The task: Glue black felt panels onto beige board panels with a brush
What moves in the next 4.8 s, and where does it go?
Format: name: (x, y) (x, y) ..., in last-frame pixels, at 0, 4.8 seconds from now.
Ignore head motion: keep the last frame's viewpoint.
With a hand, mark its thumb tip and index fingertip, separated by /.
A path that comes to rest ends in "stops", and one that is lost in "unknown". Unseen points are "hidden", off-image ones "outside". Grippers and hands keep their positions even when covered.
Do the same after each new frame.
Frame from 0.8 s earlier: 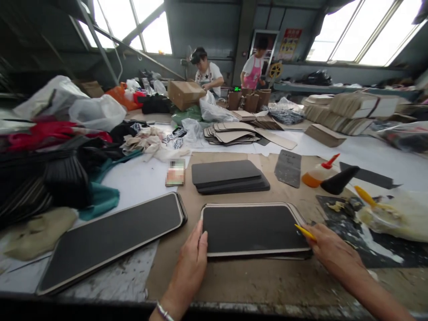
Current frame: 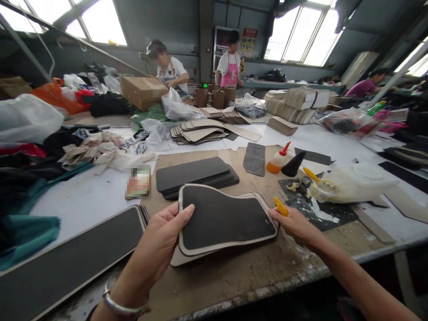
yellow-handled glue brush: (282, 209) (250, 213)
beige board faced with black felt: (224, 220) (65, 253)
left hand: (201, 209)/(204, 202) (186, 267)/(182, 248)
right hand: (269, 209)/(273, 219) (246, 210)/(249, 208)

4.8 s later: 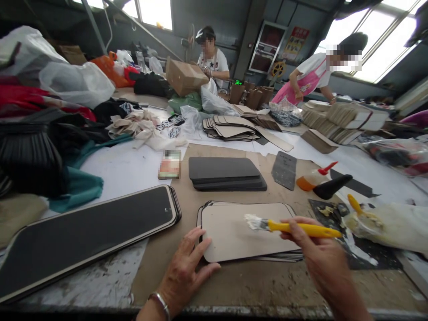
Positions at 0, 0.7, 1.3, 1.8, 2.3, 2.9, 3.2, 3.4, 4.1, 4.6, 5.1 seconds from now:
yellow-handled glue brush: (293, 228) (318, 230) (306, 268) (243, 270) (313, 242) (317, 230) (264, 234) (228, 249) (340, 270) (320, 242) (263, 252)
left hand: (214, 261)/(212, 241) (212, 262)/(212, 242) (213, 263)/(210, 243) (211, 263)/(211, 250) (211, 263)/(211, 252) (207, 264)/(210, 250) (207, 262)/(211, 250) (209, 261)/(212, 249) (212, 262)/(213, 250) (207, 259)/(210, 246) (210, 255)/(210, 246)
right hand: (292, 224)/(288, 223) (314, 224)/(314, 227) (305, 264)/(301, 260) (243, 272)/(238, 267) (312, 242)/(309, 240) (310, 232)/(305, 228) (263, 235)/(254, 228) (227, 251)/(216, 243) (337, 270)/(331, 262) (316, 239)/(311, 235) (262, 250)/(258, 249)

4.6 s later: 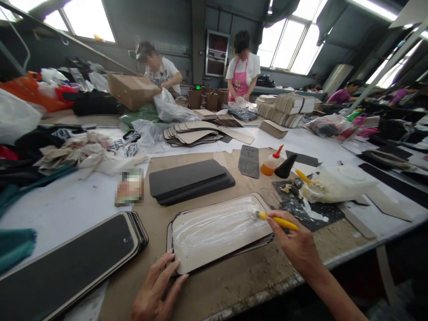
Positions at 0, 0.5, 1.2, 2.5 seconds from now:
yellow-handled glue brush: (274, 219) (223, 248) (207, 215) (221, 162)
left hand: (179, 276)/(180, 261) (180, 271)/(179, 261) (178, 272)/(179, 263) (172, 185)/(173, 179)
right hand: (270, 218)/(268, 215) (223, 247)/(219, 247) (206, 211)/(209, 212) (218, 162)/(214, 165)

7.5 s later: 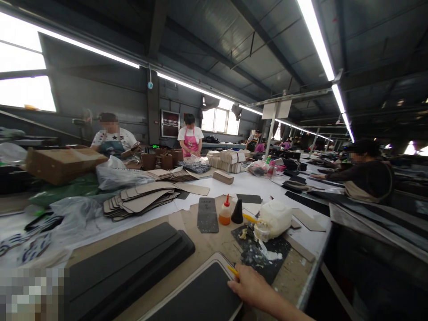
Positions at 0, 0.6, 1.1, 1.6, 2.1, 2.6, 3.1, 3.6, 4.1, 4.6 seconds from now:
yellow-handled glue brush: (233, 271) (232, 274) (233, 272) (232, 273) (232, 272) (232, 274) (233, 274) (232, 273) (233, 263) (160, 302)
beige board panel: (197, 296) (198, 302) outside outside outside outside outside outside outside outside
black felt panel: (199, 300) (200, 306) outside outside outside outside outside outside outside outside
right hand: (234, 284)/(235, 280) (229, 291)/(231, 290) (225, 286)/(232, 290) (221, 287)/(234, 293) (224, 287)/(232, 293) (226, 290)/(232, 293) (225, 290)/(233, 294) (224, 289)/(234, 293) (219, 274)/(229, 277) (123, 319)/(146, 315)

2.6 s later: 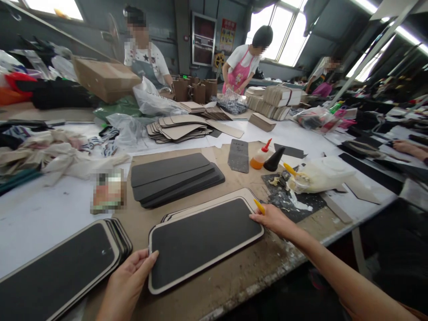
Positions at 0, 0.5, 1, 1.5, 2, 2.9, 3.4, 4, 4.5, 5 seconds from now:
yellow-handled glue brush: (261, 208) (261, 208) (261, 208) (270, 202) (201, 209) (108, 222) (136, 218) (200, 208) (240, 202) (243, 203)
beige board panel: (207, 241) (211, 236) (212, 236) (207, 227) (136, 239) (31, 306) (18, 301) stops
black felt panel: (207, 241) (211, 236) (212, 236) (207, 227) (136, 239) (31, 306) (18, 301) stops
left hand: (164, 252)/(158, 252) (155, 247)/(159, 252) (159, 252)/(158, 256) (145, 250)/(146, 246) outside outside unknown
right hand: (252, 216)/(258, 220) (251, 216)/(258, 220) (251, 215)/(259, 220) (253, 206)/(261, 211) (173, 210)/(190, 212) (98, 239)/(104, 243) (101, 208)/(116, 218) (194, 189)/(198, 202) (236, 198)/(238, 201) (240, 204)/(235, 204)

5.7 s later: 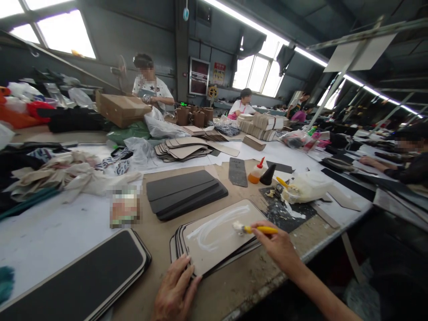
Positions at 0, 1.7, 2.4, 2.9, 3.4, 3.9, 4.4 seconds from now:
yellow-handled glue brush: (255, 229) (305, 200) (297, 186) (295, 191) (302, 202) (255, 211) (224, 215)
right hand: (254, 229)/(252, 230) (306, 196)/(304, 200) (296, 184)/(296, 185) (294, 191)/(293, 191) (301, 198)/(300, 200) (253, 210)/(253, 211) (225, 211)/(226, 213)

